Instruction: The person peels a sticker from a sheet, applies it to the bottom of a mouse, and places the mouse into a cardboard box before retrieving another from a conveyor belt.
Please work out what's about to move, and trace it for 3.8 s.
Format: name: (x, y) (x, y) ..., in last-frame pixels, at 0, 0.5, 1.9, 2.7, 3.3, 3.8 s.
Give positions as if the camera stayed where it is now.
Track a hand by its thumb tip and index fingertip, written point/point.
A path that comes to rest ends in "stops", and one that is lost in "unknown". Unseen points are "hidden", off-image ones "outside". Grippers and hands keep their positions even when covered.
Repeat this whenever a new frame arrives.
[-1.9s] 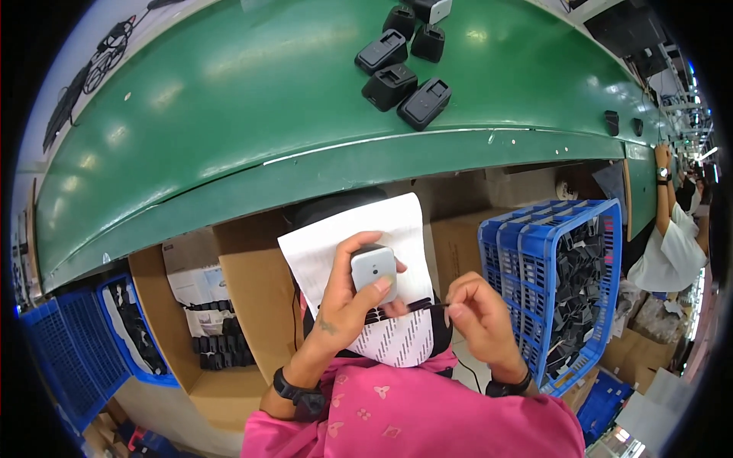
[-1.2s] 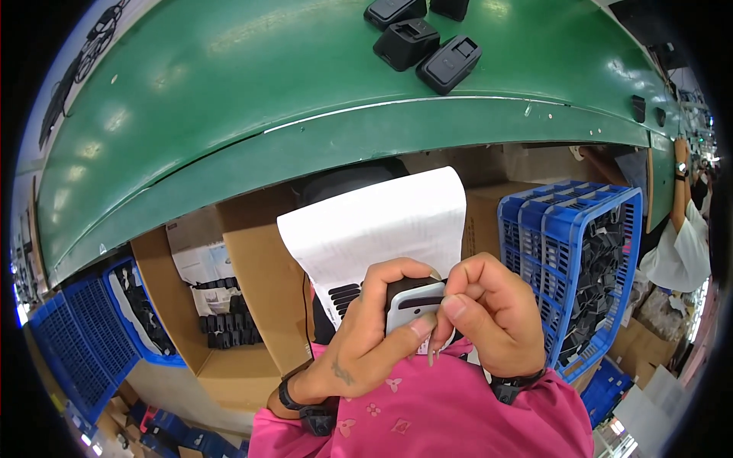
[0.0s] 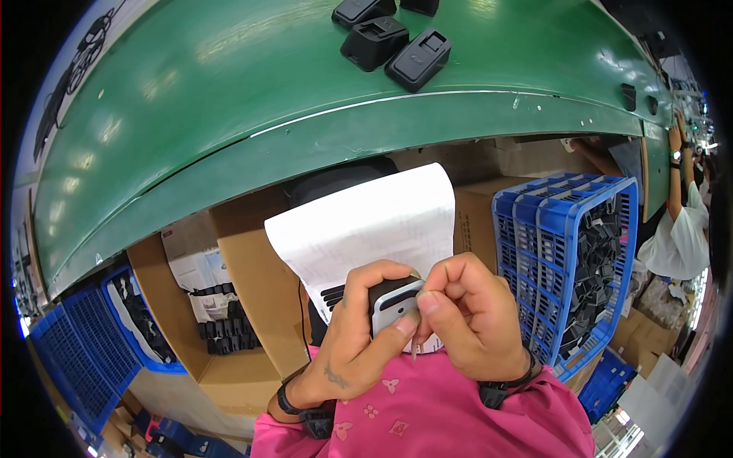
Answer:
black mouse with grey base: (395, 305) (376, 298) (310, 311) (345, 341) (388, 339) (386, 337)
black strip sticker: (397, 299) (372, 274) (314, 338) (367, 369) hidden hidden
black strip sticker: hidden hidden (372, 274) (393, 352) (391, 343) hidden
left hand: (408, 320)/(398, 270) (391, 301)/(382, 253) (284, 304)/(321, 283) (348, 366)/(325, 294) (392, 361)/(381, 299) (392, 357)/(382, 297)
right hand: (426, 298)/(430, 295) (438, 275)/(447, 283) (387, 282)/(390, 269) (418, 348)/(422, 337) (420, 346)/(420, 333) unknown

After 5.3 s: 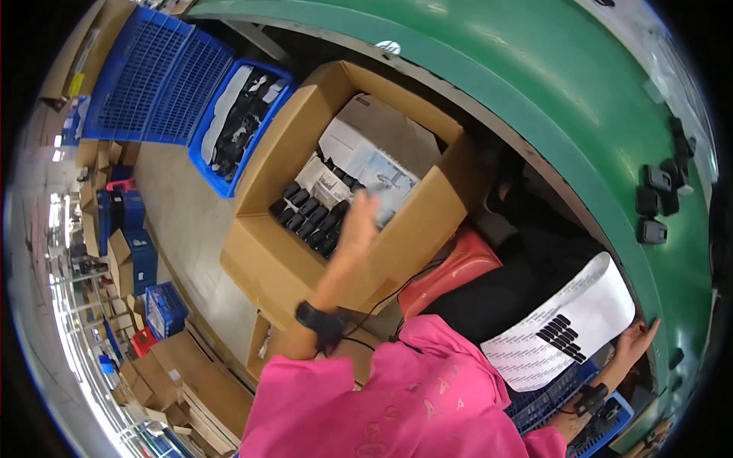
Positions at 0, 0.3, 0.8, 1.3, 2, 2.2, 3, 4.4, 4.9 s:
black mouse with grey base: (380, 211) (322, 196) hidden hidden hidden hidden hidden hidden hidden
black mouse with grey base: hidden hidden hidden hidden (696, 139) (695, 145) (695, 261) (641, 304) (594, 313)
cluster of black mice: (655, 203) (655, 203) (655, 203) (655, 203) (678, 254) (674, 279) (692, 273) stops
left hand: (378, 196)/(383, 195) (330, 206)/(322, 188) (325, 206)/(327, 201) (375, 175)/(379, 168) (683, 139)/(678, 114) (683, 152)/(674, 125) (667, 247)/(652, 207) (589, 290)/(589, 260) (547, 308)/(550, 283)
right hand: (658, 321)/(652, 314) (660, 321)/(651, 318) (655, 344)/(648, 337) (634, 217)/(664, 187) (682, 241)/(691, 236) (691, 255)/(700, 257) (626, 334)/(639, 326) (545, 322)/(572, 310) (543, 323)/(554, 322)

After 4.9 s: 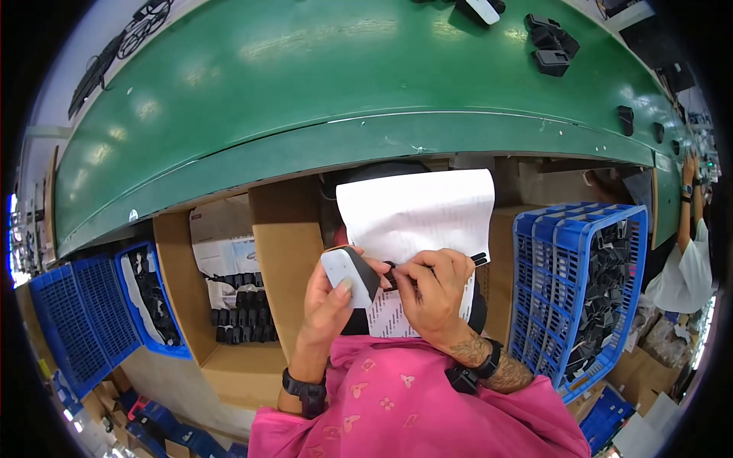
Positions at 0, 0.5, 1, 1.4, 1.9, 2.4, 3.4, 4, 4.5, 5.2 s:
black mouse with grey base: (349, 276) (359, 273) (362, 280) (450, 314) (449, 308) (447, 307) (445, 305) (434, 291) (442, 300) (443, 313)
black strip sticker: hidden (403, 268) (440, 304) (449, 322) (449, 314) (444, 312) (436, 309) (412, 280) (416, 289) (415, 301)
left hand: (346, 286)/(359, 248) (358, 278)/(367, 244) (373, 292)/(352, 254) (441, 337)/(432, 282) (441, 331)/(435, 278) (438, 332)/(432, 280) (434, 328)/(425, 280) (419, 309)/(405, 265) (422, 315)/(406, 266) (421, 329)/(408, 275)
right hand: (405, 274)/(408, 268) (408, 275)/(411, 269) (449, 313)/(459, 309) (476, 326)/(474, 314) (476, 319)/(474, 307) (470, 316)/(469, 305) (462, 314)/(460, 303) (451, 281)/(450, 278) (457, 297)/(460, 277) (445, 303)/(453, 289)

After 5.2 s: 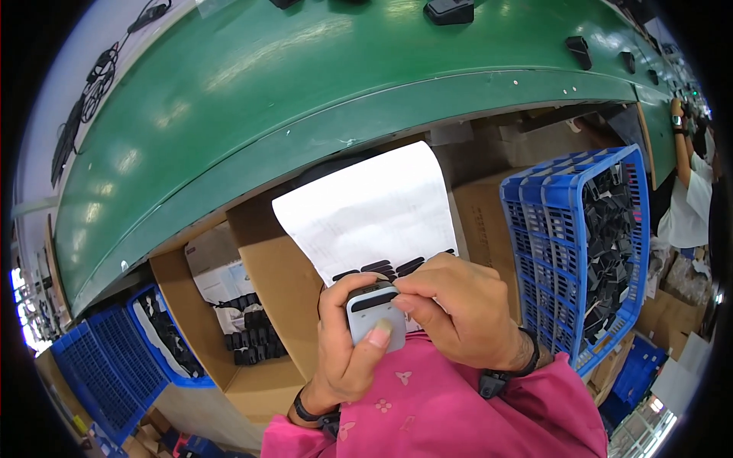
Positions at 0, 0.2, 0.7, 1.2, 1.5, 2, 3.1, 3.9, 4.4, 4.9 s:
black mouse with grey base: (377, 317) (373, 323) (384, 322) (366, 327) (370, 329) (364, 295) (373, 280) (408, 316) (408, 316) (400, 315)
black strip sticker: (373, 301) (370, 300) (384, 312) (360, 306) (356, 331) (369, 321) (386, 309) hidden hidden hidden
black strip sticker: hidden hidden hidden hidden hidden hidden (465, 289) (411, 317) (408, 317) (400, 316)
left hand: (383, 329)/(362, 275) (375, 330)/(362, 278) (388, 337)/(366, 284) (370, 335)/(352, 282) (382, 348)/(347, 285) (327, 268)/(373, 244) (365, 270)/(360, 228) (412, 331)/(415, 281) (411, 330)/(415, 281) (410, 332)/(407, 284)
right hand: (402, 299)/(405, 284) (403, 296)/(404, 287) (392, 309)/(400, 295) (457, 272)/(437, 249) (387, 360)/(386, 312) (431, 300)/(433, 261) (479, 295)/(483, 289) (437, 316)/(443, 304) (434, 315)/(440, 303) (426, 314)/(436, 304)

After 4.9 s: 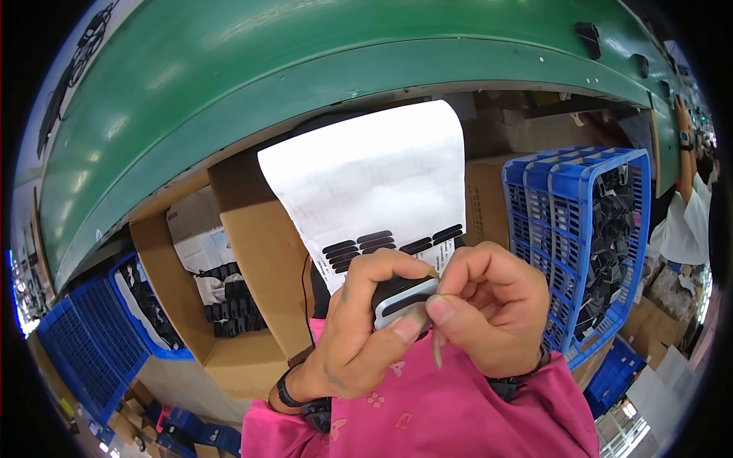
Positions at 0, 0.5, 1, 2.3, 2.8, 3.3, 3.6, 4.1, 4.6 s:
black mouse with grey base: (403, 301) (398, 298) (258, 283) (229, 285) hidden hidden hidden hidden hidden
black mouse with grey base: hidden hidden outside outside outside (221, 169) (206, 258) (338, 251) (345, 222)
black strip sticker: hidden (404, 333) (275, 299) hidden hidden hidden hidden hidden hidden
black strip sticker: (404, 303) (397, 275) (246, 269) hidden hidden hidden hidden hidden hidden
left hand: (413, 322)/(414, 264) (398, 301)/(411, 248) (251, 282)/(250, 256) (231, 282)/(228, 282) (215, 256)/(216, 254) (218, 219)/(194, 147) (226, 262)/(220, 210) (362, 256)/(323, 209) (341, 227)/(338, 178)
right hand: (436, 303)/(448, 291) (456, 260)/(455, 256) (547, 120)/(525, 121) (551, 93)/(563, 69) outside (261, 202)/(259, 136) (386, 264)/(392, 213) (424, 256)/(433, 236) (420, 266)/(419, 252)

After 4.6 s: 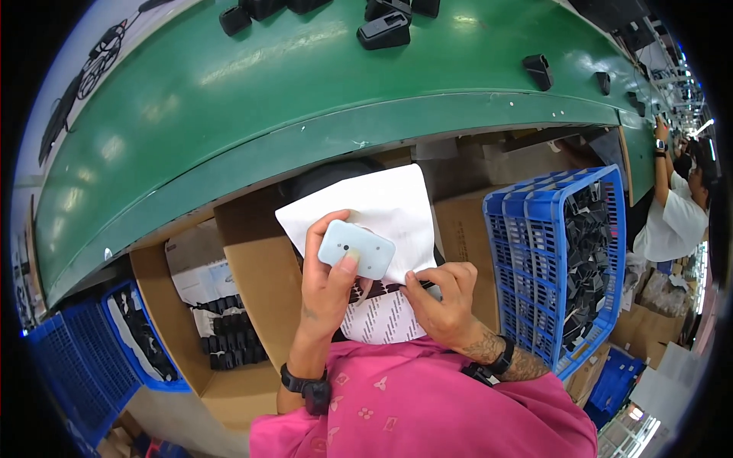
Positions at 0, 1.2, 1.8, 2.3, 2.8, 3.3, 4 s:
black mouse with grey base: (356, 250) (371, 249) (374, 249) (385, 289) (381, 278) stops
black strip sticker: hidden (426, 275) (443, 287) (403, 286) (391, 286) stops
left hand: (352, 254)/(345, 215) (373, 257)/(351, 216) (379, 255)/(358, 212) (402, 303)/(391, 254) (402, 299)/(386, 253) stops
right hand: (414, 290)/(414, 276) (439, 284)/(439, 265) (456, 291)/(462, 290) (430, 283)/(427, 282) (415, 283)/(417, 278) stops

